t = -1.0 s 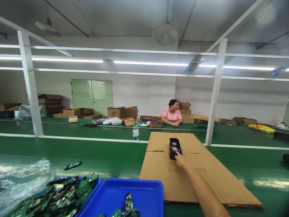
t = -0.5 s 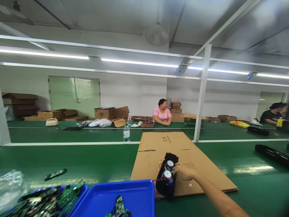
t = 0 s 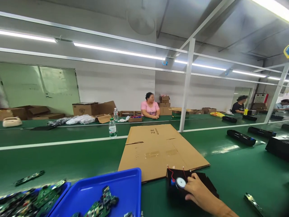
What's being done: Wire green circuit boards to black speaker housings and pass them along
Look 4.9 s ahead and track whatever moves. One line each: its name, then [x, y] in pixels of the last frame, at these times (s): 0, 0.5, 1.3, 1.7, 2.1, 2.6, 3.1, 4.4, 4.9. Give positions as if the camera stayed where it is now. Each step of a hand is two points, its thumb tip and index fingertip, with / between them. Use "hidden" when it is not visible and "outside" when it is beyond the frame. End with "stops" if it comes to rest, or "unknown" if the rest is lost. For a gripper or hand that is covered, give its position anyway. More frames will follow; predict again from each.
black speaker housing with two drivers: [190, 186] [206, 202] [186, 198] stops
green circuit board: hidden [166, 195] [167, 193] [172, 200] [172, 201] [174, 199] [174, 198] [171, 200] [170, 200]
right hand: [187, 197]/[184, 197] [180, 198]/[177, 183] [180, 197]/[179, 206] [179, 200]/[180, 214] [181, 198]/[178, 211] [179, 202]/[177, 211] [180, 199]/[179, 208] outside [182, 201]/[176, 195]

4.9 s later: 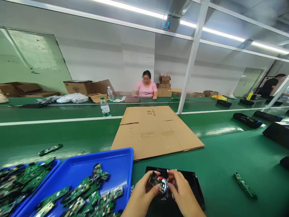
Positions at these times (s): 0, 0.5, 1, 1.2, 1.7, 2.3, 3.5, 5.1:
green circuit board: [158, 183] [160, 183] [162, 184] [162, 184] [162, 185] [162, 184] [161, 185] [163, 187]
left hand: [161, 183]/[159, 176] [160, 186]/[161, 178] [162, 185]/[162, 175] [163, 186]/[162, 175] [160, 188]/[163, 177] [161, 186]/[164, 182] [158, 187]/[162, 178] [160, 193]/[167, 182]
right hand: [171, 181]/[166, 175] [169, 188]/[168, 193] [169, 189]/[169, 195] [170, 190]/[170, 196] [169, 189]/[168, 195] [167, 188]/[166, 194] [167, 185]/[165, 190] [167, 184]/[165, 191]

